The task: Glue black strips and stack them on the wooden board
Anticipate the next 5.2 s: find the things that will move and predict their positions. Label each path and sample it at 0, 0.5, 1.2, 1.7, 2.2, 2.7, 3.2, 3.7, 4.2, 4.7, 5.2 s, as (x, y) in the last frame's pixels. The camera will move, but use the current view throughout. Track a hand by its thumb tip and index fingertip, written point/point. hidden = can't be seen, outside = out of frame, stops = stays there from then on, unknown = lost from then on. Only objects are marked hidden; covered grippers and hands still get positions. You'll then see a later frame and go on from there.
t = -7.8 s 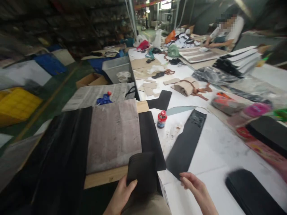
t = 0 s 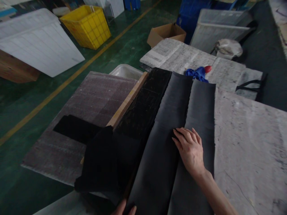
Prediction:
black strip: (155, 170) (160, 170) (167, 179) stops
right hand: (174, 137)/(173, 131) (174, 137)/(173, 131) (176, 138)/(173, 131) (184, 137)/(180, 131) (177, 128)/(178, 129) (176, 128)/(179, 131) (177, 127)/(178, 130) (176, 127)/(178, 130) (177, 136)/(179, 136) stops

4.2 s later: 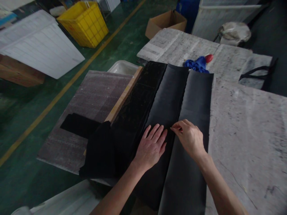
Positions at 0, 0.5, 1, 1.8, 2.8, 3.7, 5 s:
left hand: (165, 142)/(167, 131) (164, 144)/(166, 132) (164, 146)/(166, 134) (164, 146)/(166, 134) (161, 150)/(166, 138) (159, 152)/(163, 142) (156, 153)/(162, 139)
right hand: (172, 128)/(173, 128) (171, 127)/(173, 128) (171, 127)/(173, 128) (175, 126)/(175, 127) (173, 131)/(172, 134) (172, 132)/(172, 134) (166, 148)/(169, 147)

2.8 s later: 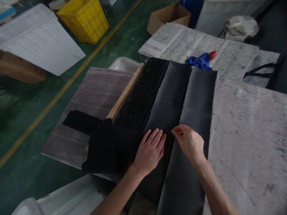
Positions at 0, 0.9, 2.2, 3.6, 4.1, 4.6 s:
black strip: hidden hidden hidden hidden (196, 201) (183, 179)
left hand: (162, 147)/(167, 135) (160, 149)/(164, 139) (157, 150)/(163, 137) (156, 152)/(160, 137) (156, 149)/(161, 138) (157, 149)/(162, 138)
right hand: (174, 129)/(174, 132) (173, 130)/(173, 132) (167, 145)/(170, 144) unknown

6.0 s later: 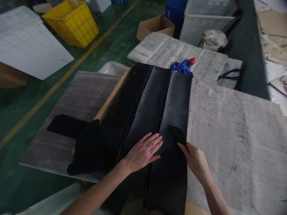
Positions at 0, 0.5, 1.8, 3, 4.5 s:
right hand: (178, 143)/(182, 151) (177, 145)/(188, 156) (177, 147)/(185, 156) (180, 157)/(185, 168) (169, 136)/(170, 126)

